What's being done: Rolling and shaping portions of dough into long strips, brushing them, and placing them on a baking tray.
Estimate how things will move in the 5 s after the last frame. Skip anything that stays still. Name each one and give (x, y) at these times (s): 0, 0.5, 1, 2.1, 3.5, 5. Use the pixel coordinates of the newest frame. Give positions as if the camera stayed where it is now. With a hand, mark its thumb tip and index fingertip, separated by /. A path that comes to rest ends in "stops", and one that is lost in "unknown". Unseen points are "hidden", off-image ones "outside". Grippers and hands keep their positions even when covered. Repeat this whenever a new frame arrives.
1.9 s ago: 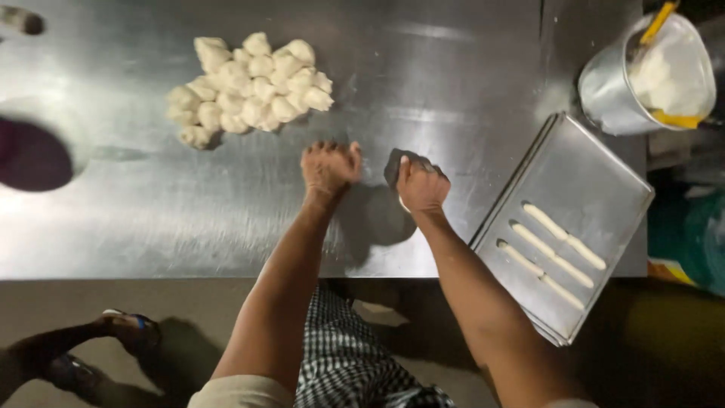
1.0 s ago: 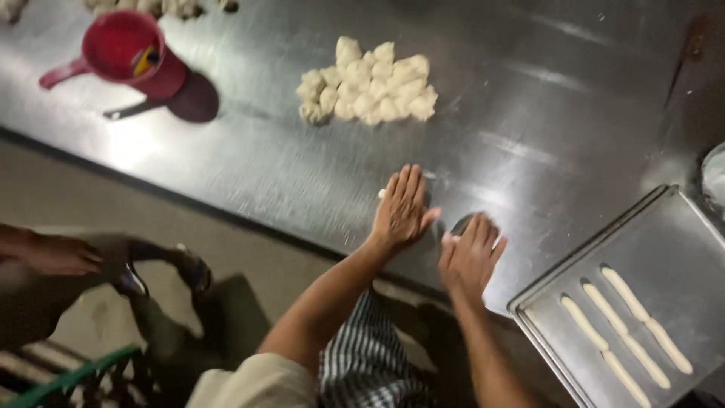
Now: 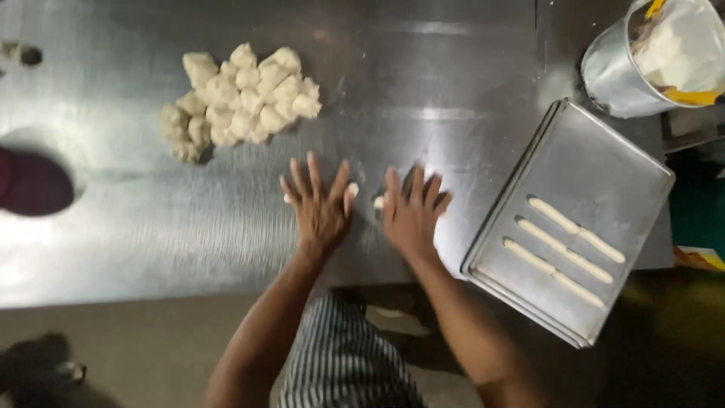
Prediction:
dough piece: (406, 204) (405, 225) (414, 209) (571, 197) stops
dough piece: (321, 194) (321, 209) stops
left hand: (348, 196)/(341, 166) (361, 238)/(356, 205) (401, 215)/(395, 182) (548, 191)/(558, 183) (543, 184)/(551, 182) (300, 240)/(298, 204)
right hand: (387, 201)/(394, 175) (416, 247)/(418, 218) (426, 221)/(439, 195) (591, 211)/(596, 206) (588, 211)/(590, 203) (341, 234)/(341, 201)

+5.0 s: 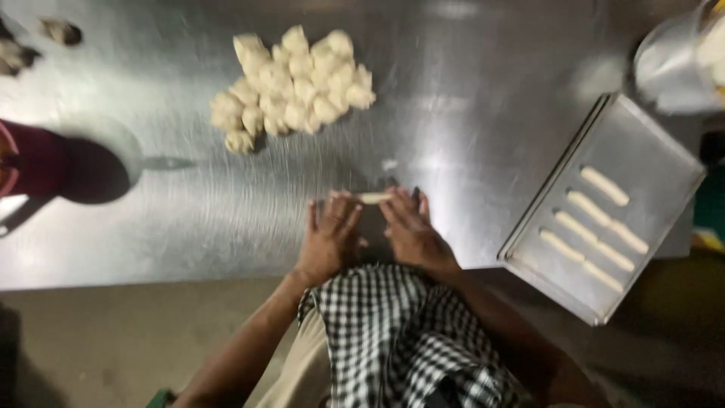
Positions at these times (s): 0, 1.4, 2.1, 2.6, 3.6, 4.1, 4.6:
dough piece: (369, 198) (635, 214) (634, 211) (639, 224) stops
dough piece: hidden hidden hidden hidden (400, 145) (473, 203) (467, 182)
dough piece: hidden hidden hidden hidden (308, 82) (353, 198) (370, 165)
left hand: (350, 227)/(350, 193) (631, 212)/(644, 205) (632, 214)/(650, 207) (570, 187)/(588, 171) (323, 85)/(325, 66) (366, 192)/(375, 179) (396, 154)/(386, 147)
right hand: (390, 222)/(391, 190) (658, 228)/(667, 219) (660, 229)/(669, 219) (663, 240)/(681, 225) (402, 153)/(407, 143) (462, 208)/(466, 192) (451, 159)/(459, 161)

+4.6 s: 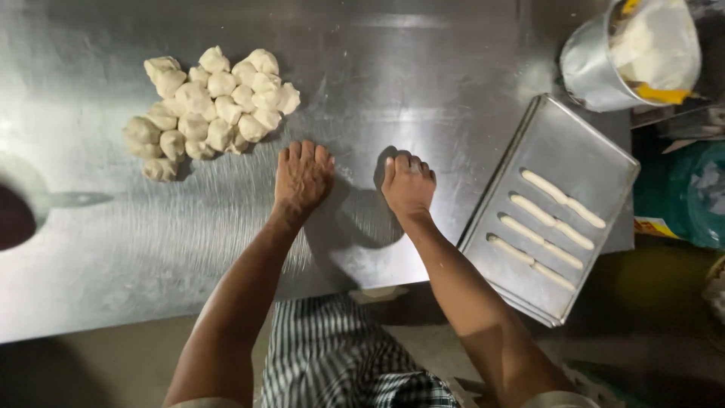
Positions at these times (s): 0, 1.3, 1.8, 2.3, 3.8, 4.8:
dough piece: (408, 187) (405, 206) (398, 232) (407, 197) (419, 193) (409, 231)
dough piece: (304, 176) (300, 195) (302, 219) (301, 192) (300, 207) (300, 207)
left hand: (331, 162)/(320, 156) (321, 164)/(309, 176) (335, 197)/(308, 172) (340, 162)/(317, 126) (413, 183)/(386, 147) (360, 249)/(368, 222)
right hand: (389, 164)/(398, 166) (383, 173)/(394, 183) (379, 208)/(399, 187) (387, 163)/(407, 135) (408, 176)/(425, 144) (433, 252)/(442, 223)

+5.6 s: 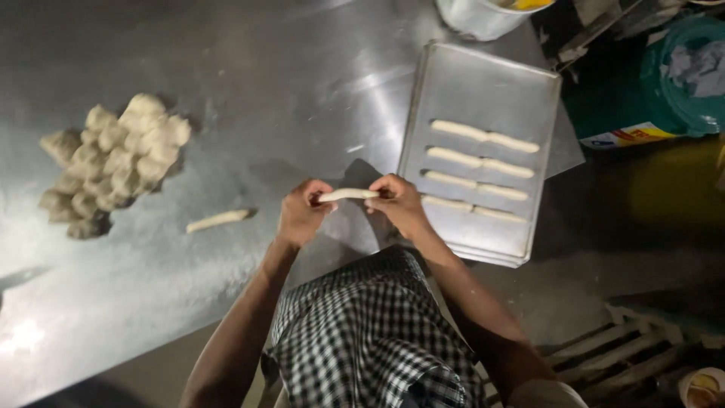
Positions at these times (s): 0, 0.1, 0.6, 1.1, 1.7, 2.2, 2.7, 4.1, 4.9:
dough piece: (348, 195) (382, 172) (477, 104) (473, 108) (463, 110) (463, 110) (463, 110) (463, 110) (476, 108)
dough piece: (217, 221) (217, 221) (217, 221) (217, 221) (217, 221) (221, 217) (212, 192) (532, 136) (528, 117)
left hand: (333, 200)/(328, 190) (365, 178)/(360, 166) (453, 107)/(460, 95) (445, 112)/(452, 99) (315, 147)/(317, 130) (233, 243)/(213, 212) (213, 201)/(180, 168) (502, 139)/(511, 129) (459, 119)/(471, 99)
right hand: (370, 199)/(373, 189) (404, 180)/(408, 170) (495, 117)/(498, 109) (489, 117)/(492, 109) (498, 123)/(498, 120) (227, 244)/(216, 211) (212, 200)/(207, 164) (551, 146)/(556, 133) (545, 130)/(547, 110)

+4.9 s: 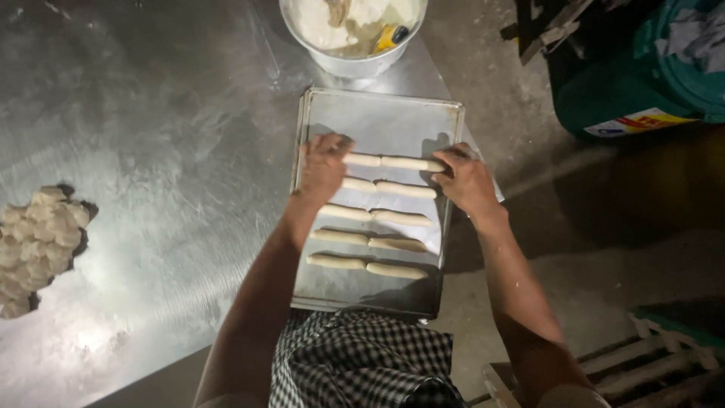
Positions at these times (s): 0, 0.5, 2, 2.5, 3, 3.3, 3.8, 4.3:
dough piece: (356, 159) (354, 158) (307, 173) stops
dough piece: (412, 164) (409, 162) (363, 184) stops
dough piece: hidden hidden hidden (7, 230) (184, 263) (205, 256) (192, 261) (188, 274)
dough piece: hidden hidden hidden hidden outside (99, 302) (109, 287) (110, 294)
left hand: (347, 168)/(354, 147) (356, 169)/(361, 148) (58, 330)/(50, 324) outside outside (103, 297)/(100, 291) (116, 256)/(110, 252) (103, 259)/(112, 270)
right hand: (435, 176)/(434, 154) (429, 173)/(427, 157) (114, 226)/(112, 215) (15, 231)/(4, 226) (179, 262)/(178, 248) (191, 251)/(204, 243) (161, 227)/(174, 221) (147, 234)/(169, 227)

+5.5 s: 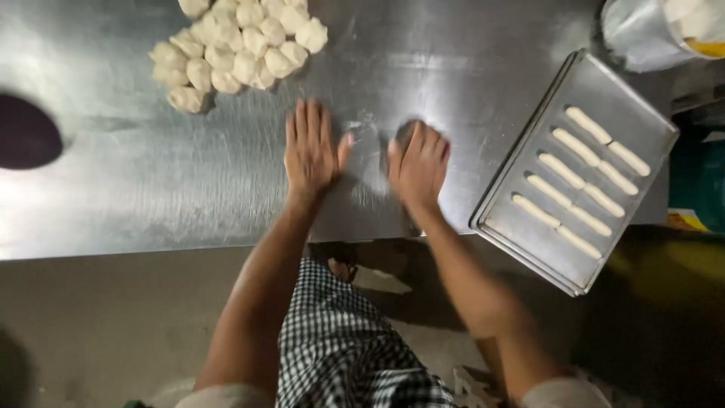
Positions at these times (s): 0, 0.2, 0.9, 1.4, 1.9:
dough piece: (416, 172) (406, 212) (413, 195) (417, 154) (428, 145)
dough piece: (313, 162) (309, 204) (309, 174) (300, 132) (312, 146)
left hand: (346, 138)/(323, 117) (346, 215)/(321, 179) (335, 185)/(325, 152) (333, 115)/(317, 79) (437, 142)/(415, 103)
right hand: (393, 149)/(417, 133) (382, 228)/(408, 198) (393, 204)/(406, 174) (405, 137)/(428, 111) (424, 136)/(444, 102)

